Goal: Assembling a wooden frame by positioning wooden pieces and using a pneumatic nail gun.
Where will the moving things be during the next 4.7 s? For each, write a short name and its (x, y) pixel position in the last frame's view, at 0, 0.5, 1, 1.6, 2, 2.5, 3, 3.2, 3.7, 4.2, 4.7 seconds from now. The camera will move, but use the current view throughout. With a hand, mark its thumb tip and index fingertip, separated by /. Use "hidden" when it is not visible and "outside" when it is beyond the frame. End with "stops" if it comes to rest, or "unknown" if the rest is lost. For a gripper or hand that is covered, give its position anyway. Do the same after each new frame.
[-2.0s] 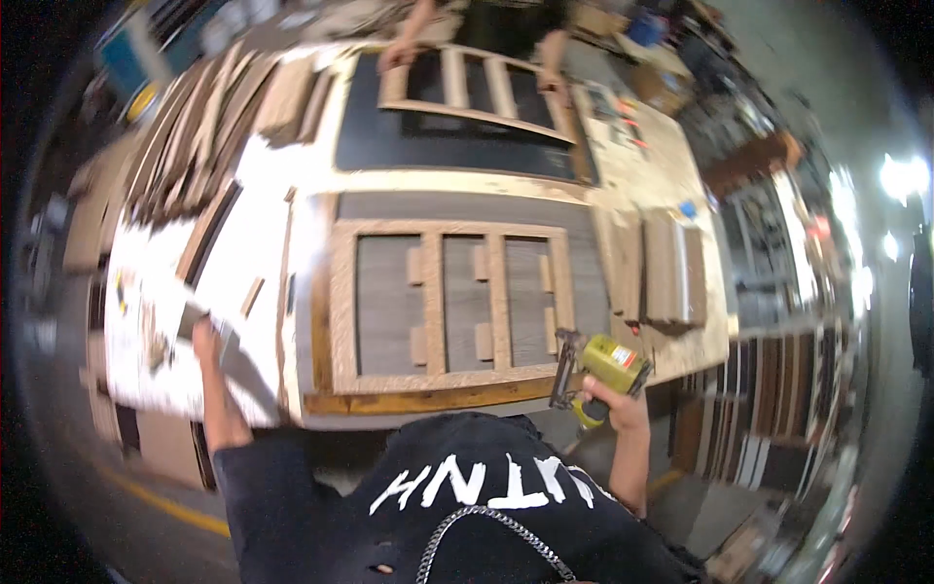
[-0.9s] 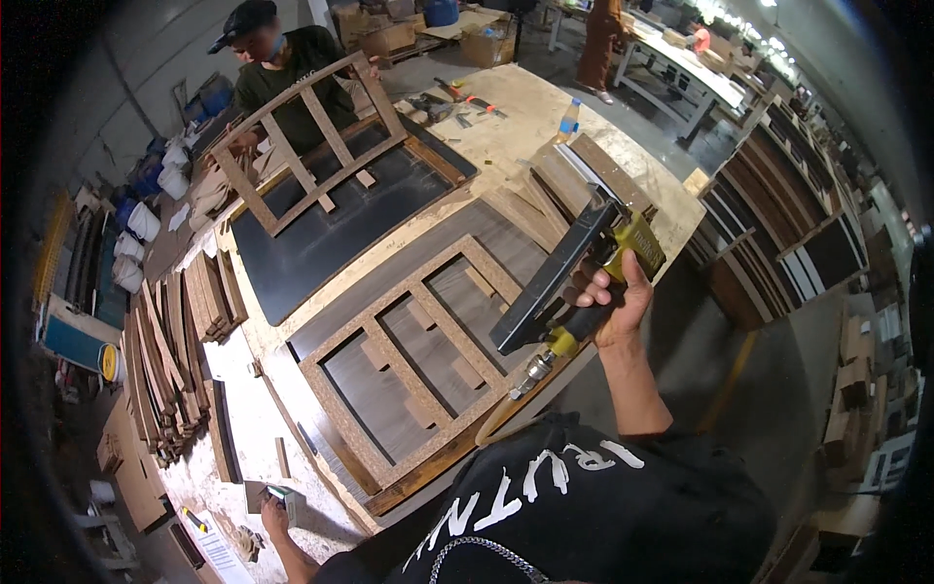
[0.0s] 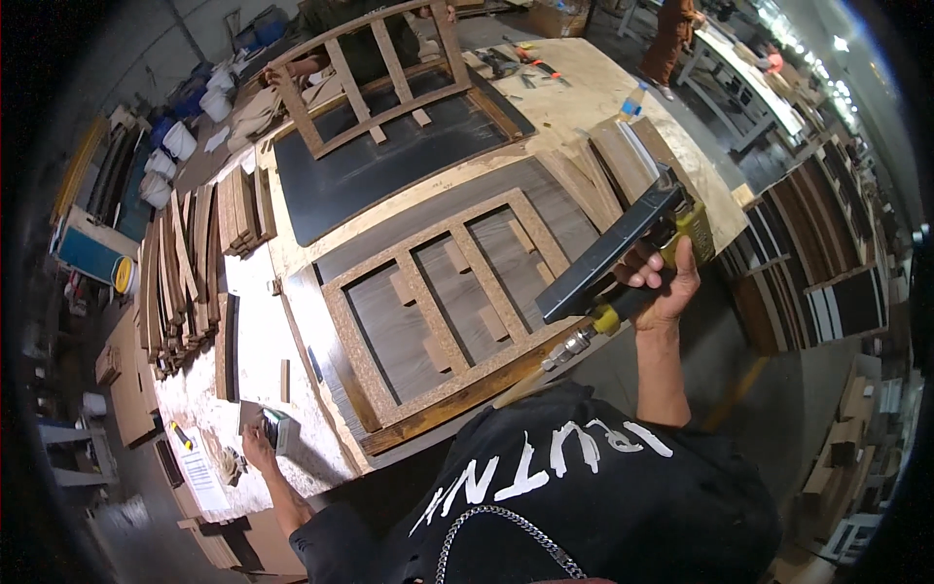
yellow pneumatic nail gun: (635, 255) (621, 253) (624, 239) (713, 250) (704, 243) (704, 245) (688, 249) (676, 252) (675, 252) (661, 251) (666, 250)
strip of metal nails: hidden hidden hidden hidden hidden (610, 315) (586, 337) (533, 330) (697, 179) (687, 208) (699, 222)
left hand: (258, 427)/(252, 428) (228, 440)/(223, 441) (380, 266)/(415, 259) (691, 273)/(677, 288) (690, 267)/(674, 289) (658, 334)/(625, 289) (599, 334)/(579, 313) (527, 293)/(512, 270) (707, 179)/(702, 119) (696, 161)/(665, 110) (714, 186)/(690, 124)
right hand: (691, 238)/(652, 226) (681, 229)/(644, 217) (673, 215)/(640, 207) (739, 244)/(698, 246) (733, 231)/(695, 231) (739, 230)/(699, 196) (736, 229)/(697, 212) (725, 227)/(691, 219) (716, 234)/(684, 210) (706, 233)/(666, 215) (703, 235)/(668, 222)

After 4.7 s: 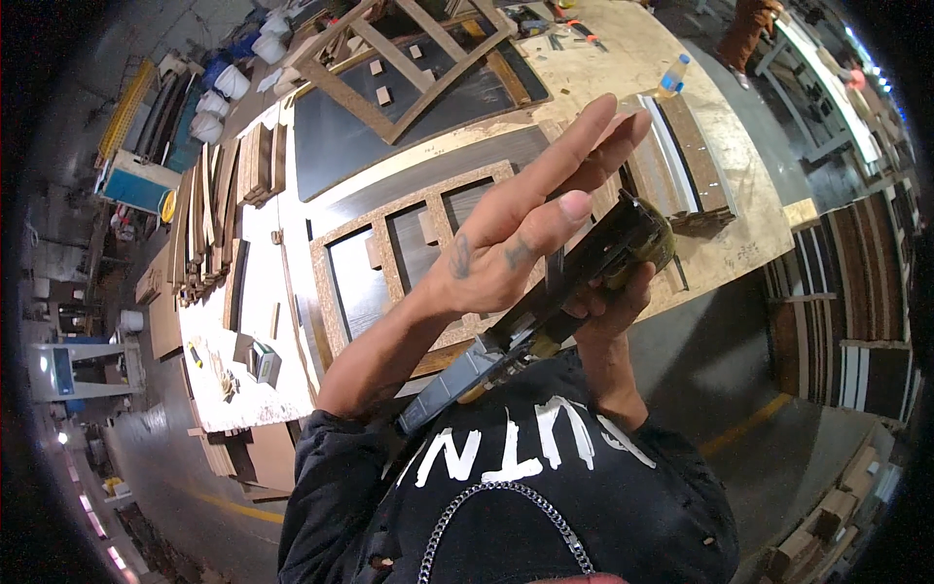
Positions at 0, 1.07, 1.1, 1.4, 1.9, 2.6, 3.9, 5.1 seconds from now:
yellow pneumatic nail gun: (584, 277) (591, 264) (592, 264) (575, 283) (529, 277) (686, 222) (610, 260) (610, 260)
left hand: (583, 214)/(601, 100) (563, 293)/(607, 137) (556, 296)/(603, 138) (320, 263)/(391, 160) (324, 318)/(366, 230) (378, 336)/(381, 332) (426, 371)/(418, 366) (364, 371)/(342, 370)
right hand: (658, 267)/(600, 240) (634, 267)/(568, 248) (635, 267)/(570, 247) (660, 267)/(601, 251) (563, 279)/(525, 272) (667, 236)/(676, 238) (605, 290)/(615, 268) (583, 310)/(610, 276)

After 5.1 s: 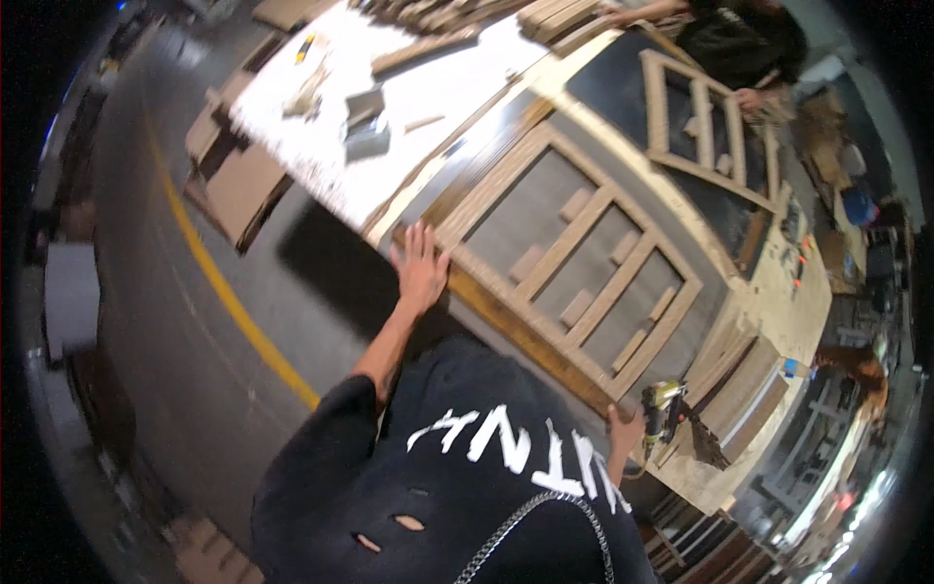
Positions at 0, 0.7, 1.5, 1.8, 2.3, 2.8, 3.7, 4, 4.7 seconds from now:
left hand: (446, 256)/(429, 230) (456, 281)/(463, 253) (450, 275)/(451, 243) (447, 256)/(440, 225) (438, 236)/(417, 210) unknown
right hand: (608, 407)/(639, 407) (614, 408)/(640, 412) (606, 408)/(634, 415) (611, 410)/(638, 417) (622, 411)/(639, 417) (628, 410)/(641, 417) (641, 419)/(641, 422) (635, 412)/(636, 417) (629, 430)/(641, 423)

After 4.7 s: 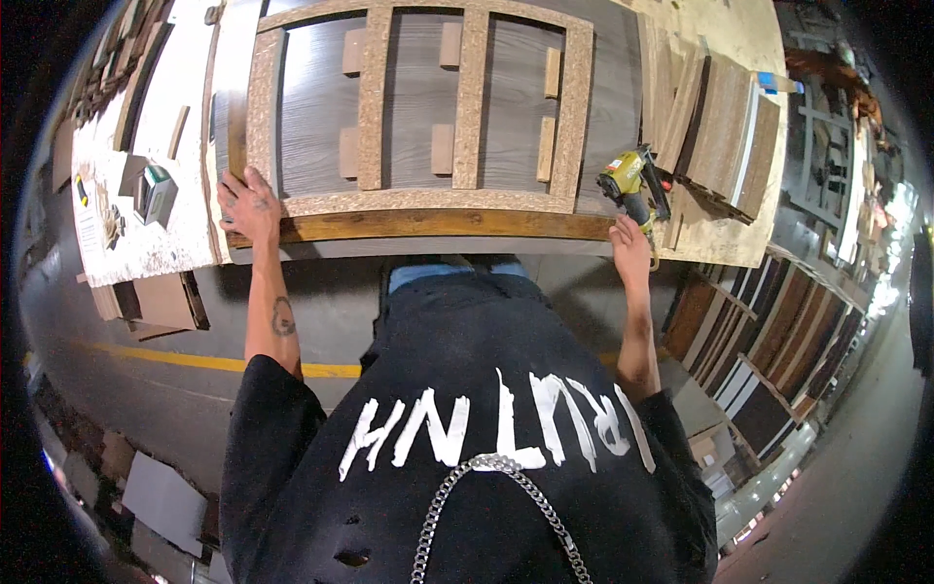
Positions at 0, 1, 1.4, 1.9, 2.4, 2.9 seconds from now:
yellow pneumatic nail gun: (635, 182) (646, 168) (559, 181) (531, 150) (519, 144) (541, 142)
right hand: (614, 230)/(624, 214) (632, 179)/(652, 164) (568, 207)/(556, 177) (555, 184)/(547, 153) (526, 175)/(534, 145) (545, 181)/(553, 148)

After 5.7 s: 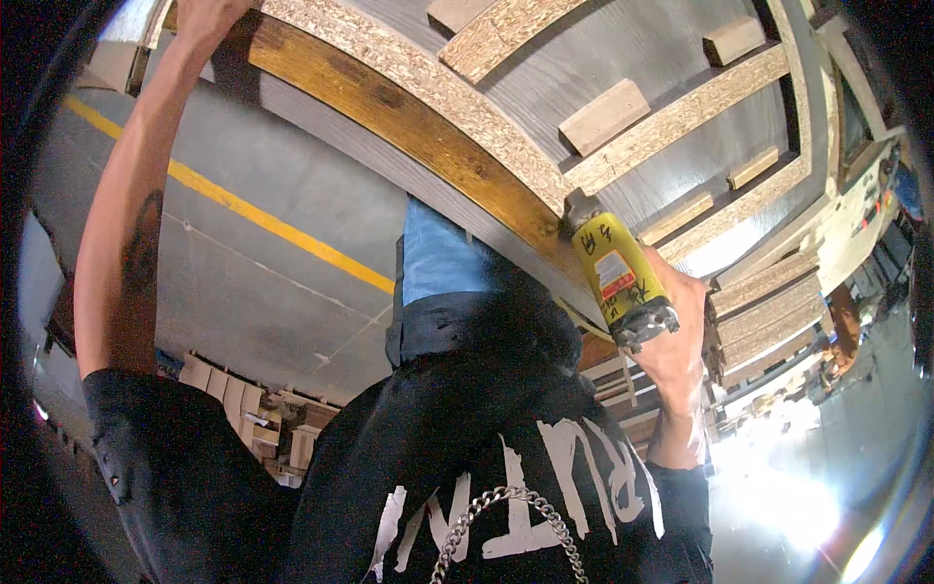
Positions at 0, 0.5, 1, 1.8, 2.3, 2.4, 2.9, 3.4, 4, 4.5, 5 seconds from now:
yellow pneumatic nail gun: (613, 270) (607, 266) (602, 254) (666, 61) (649, 63) (634, 68) (582, 160) (571, 158) (532, 161) (532, 166) (536, 144)
right hand: (612, 296)/(618, 251) (610, 295)/(613, 256) (610, 285)/(618, 252) (618, 110)/(668, 82) (611, 110)/(663, 77) (595, 131)/(642, 92) (568, 228)/(573, 147) (566, 245)/(565, 151) (526, 226)/(530, 162) (519, 227)/(535, 174) (533, 221)/(531, 143)

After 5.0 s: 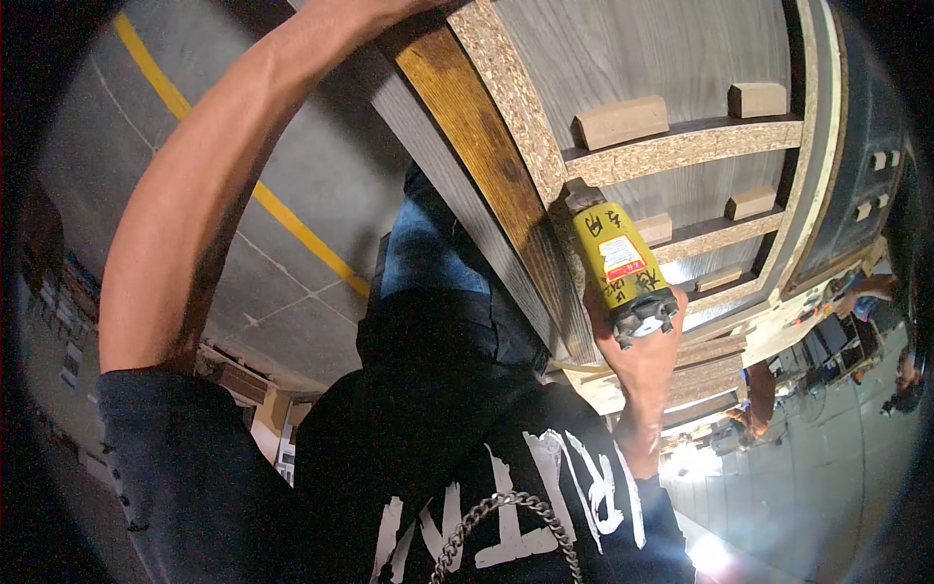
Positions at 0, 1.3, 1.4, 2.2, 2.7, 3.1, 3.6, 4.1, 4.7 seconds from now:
yellow pneumatic nail gun: (617, 260) (627, 244) (625, 243) (679, 276) (624, 92) (579, 62) (564, 69) (557, 53) (550, 32)
left hand: outside outside outside outside outside (474, 2)/outside outside outside outside
right hand: (595, 307)/(615, 258) (613, 307)/(628, 251) (614, 305)/(629, 248) (637, 305)/(668, 279) (594, 199)/(633, 94) (571, 136)/(591, 68) (543, 135)/(576, 91) (541, 130)/(565, 70) (531, 101)/(552, 48)

